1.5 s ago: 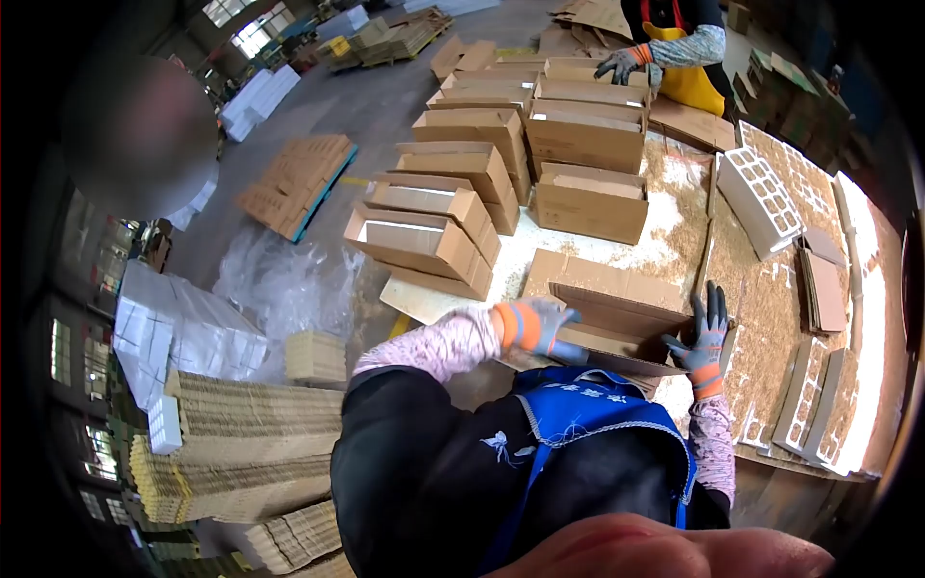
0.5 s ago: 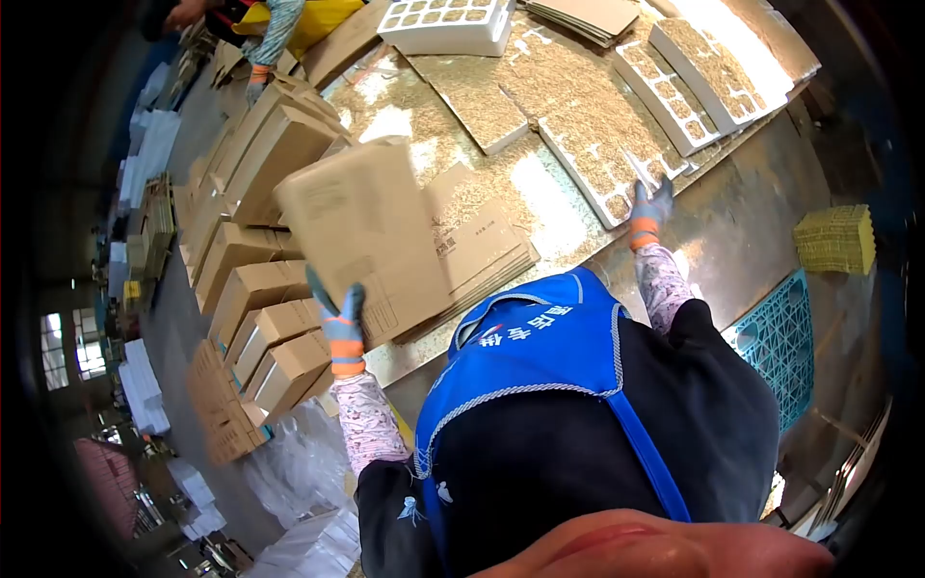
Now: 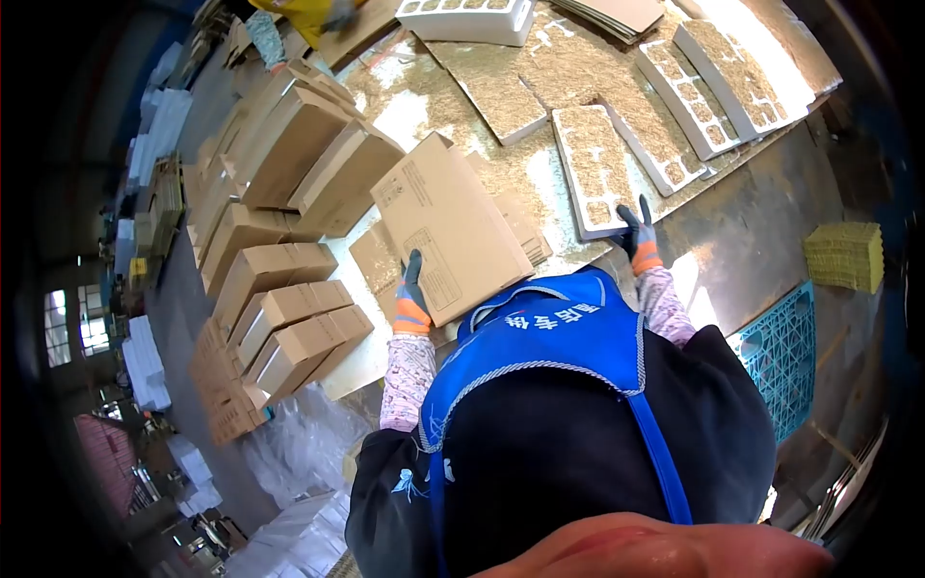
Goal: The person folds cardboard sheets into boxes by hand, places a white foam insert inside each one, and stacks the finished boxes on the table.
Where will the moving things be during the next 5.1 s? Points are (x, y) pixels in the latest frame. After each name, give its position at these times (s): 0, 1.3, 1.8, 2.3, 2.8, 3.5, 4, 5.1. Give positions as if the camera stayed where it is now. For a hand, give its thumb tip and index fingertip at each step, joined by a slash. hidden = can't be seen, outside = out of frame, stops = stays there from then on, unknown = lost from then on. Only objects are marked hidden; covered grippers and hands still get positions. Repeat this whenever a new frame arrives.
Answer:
brown cardboard box: (451, 228) (460, 219) (458, 213) (455, 220) (454, 221) (439, 227) (408, 251) (399, 254)
white foam tray filled with husks: (596, 169) hidden hidden hidden hidden hidden (366, 263) hidden
grey cardboard sheet: (614, 12) (614, 12) (593, 8) (524, 151) (499, 178) (482, 191) (399, 270) (396, 256)
left hand: (416, 257)/(429, 247) (437, 248)/(425, 243) (435, 241)/(428, 237) (435, 245)/(425, 242) (435, 244)/(421, 241) (430, 249)/(414, 242) (466, 285)/(476, 277) (390, 251)/(384, 243)
right hand: (622, 213)/(635, 198) (554, 100)/(558, 88) (607, 42)/(603, 33) (579, 163)/(574, 148) (550, 188)/(545, 170) (513, 245)/(510, 226) (467, 240)/(450, 228) (444, 239)/(418, 233)

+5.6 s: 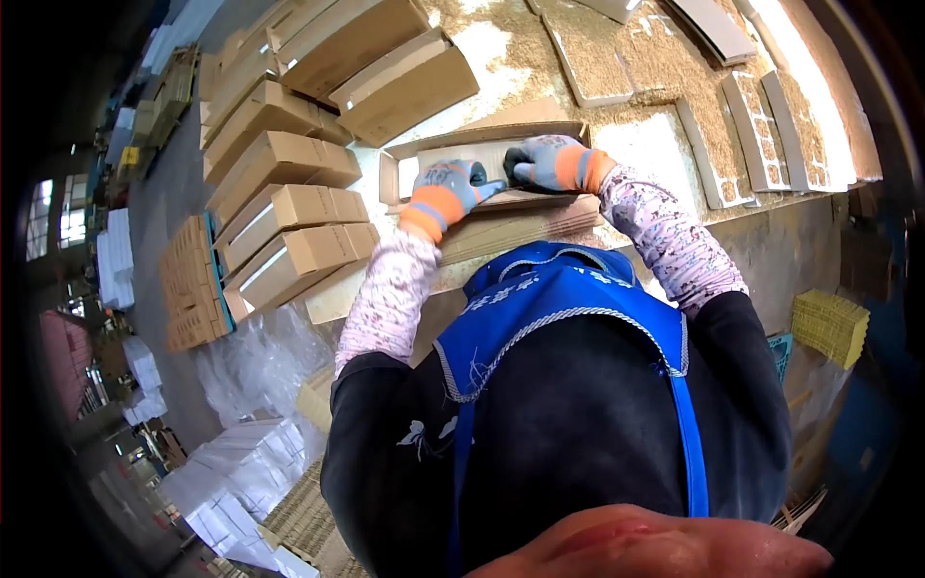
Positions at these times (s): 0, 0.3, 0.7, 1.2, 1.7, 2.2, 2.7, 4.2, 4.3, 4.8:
brown cardboard box: (487, 171) (490, 181) (494, 183) (491, 183) (496, 158) (514, 10) (413, 60) (377, 68) stops
grey cardboard sheet: (488, 163) (506, 177) (488, 181) (478, 179) (476, 152) (527, 8) (403, 52) (360, 51) stops
brown cardboard box: (499, 220) (499, 220) (499, 220) (499, 220) (499, 220) (499, 220) (499, 220) (495, 186) (498, 188) (505, 191)
left hand: (499, 190)/(472, 184) (499, 202)/(468, 192) (440, 147)/(428, 143) (417, 183)/(402, 175) (411, 165)/(409, 153) (373, 132)/(352, 118) (374, 126)/(354, 125) (418, 248)/(389, 232) (403, 238)/(387, 229) (445, 208)/(417, 225)
right hand: (515, 174)/(519, 169) (589, 146)/(586, 130) (569, 174)/(562, 171) (572, 184)/(556, 171) (583, 163)/(592, 135) (616, 18)/(586, 11) (482, 18)/(470, 29) (597, 181)/(598, 158) (618, 142)/(617, 138) (575, 168)/(573, 100)

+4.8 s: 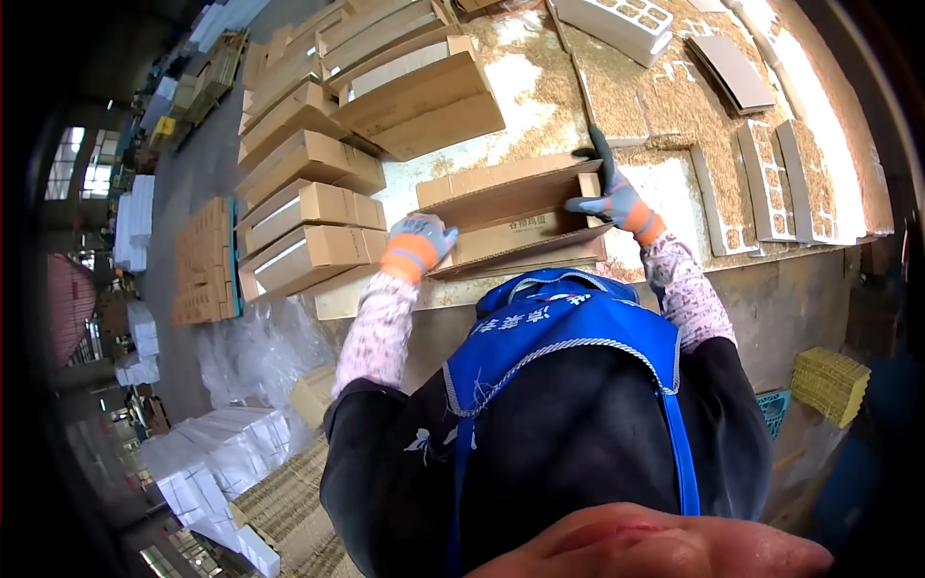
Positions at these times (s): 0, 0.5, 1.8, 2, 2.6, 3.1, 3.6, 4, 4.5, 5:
white foam tray filled with husks: (614, 101) (614, 101) (608, 104) (616, 121) (578, 181) (563, 185) hidden hidden hidden hidden
grey-brown cardboard sheet: (733, 71) (733, 71) (733, 71) (733, 71) (733, 71) (733, 71) (733, 71) (733, 67) (625, 143) (578, 174)
left hand: (455, 225)/(428, 238) (490, 230)/(487, 187) (471, 225)/(487, 223) (472, 223)/(488, 220) unknown
right hand: (575, 201)/(582, 137) (606, 196)/(579, 200) (623, 157)/(629, 130) (638, 176)/(639, 158) (617, 232)/(619, 214) (584, 247)/(576, 234) (564, 136)/(556, 117) (724, 89)/(744, 77) (671, 163)/(677, 139) (605, 194)/(608, 170)

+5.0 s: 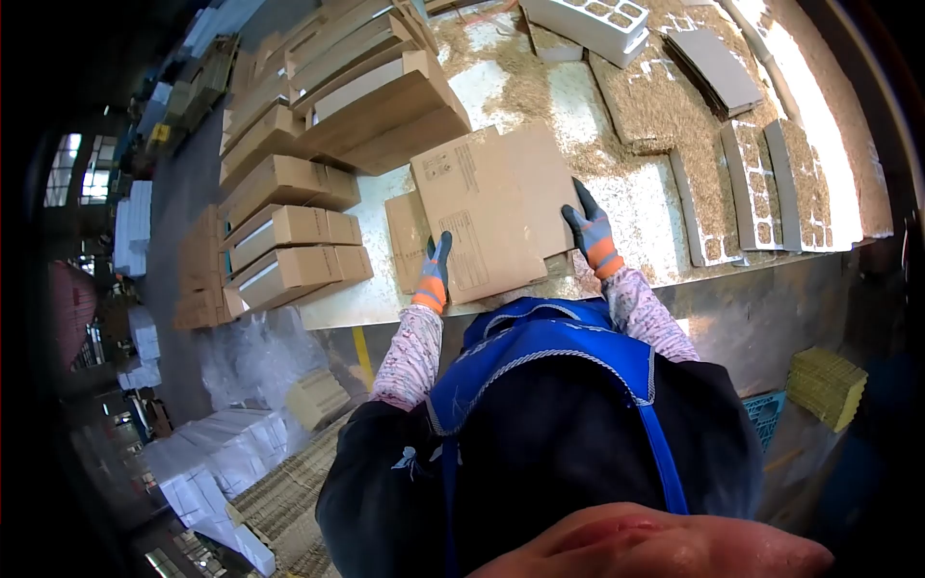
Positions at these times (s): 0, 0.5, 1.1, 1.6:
brown cardboard box: (477, 217) (461, 215) (441, 243) (438, 242)
grey-brown cardboard sheet: (535, 191) (499, 221) (451, 265) (443, 238)
left hand: (445, 234)/(450, 232) (437, 246)/(457, 235) (433, 290)/(429, 259) (424, 227)/(415, 219)
right hand: (563, 210)/(569, 184) (518, 252)/(519, 223) (502, 262)/(493, 246) (489, 234)/(476, 213)

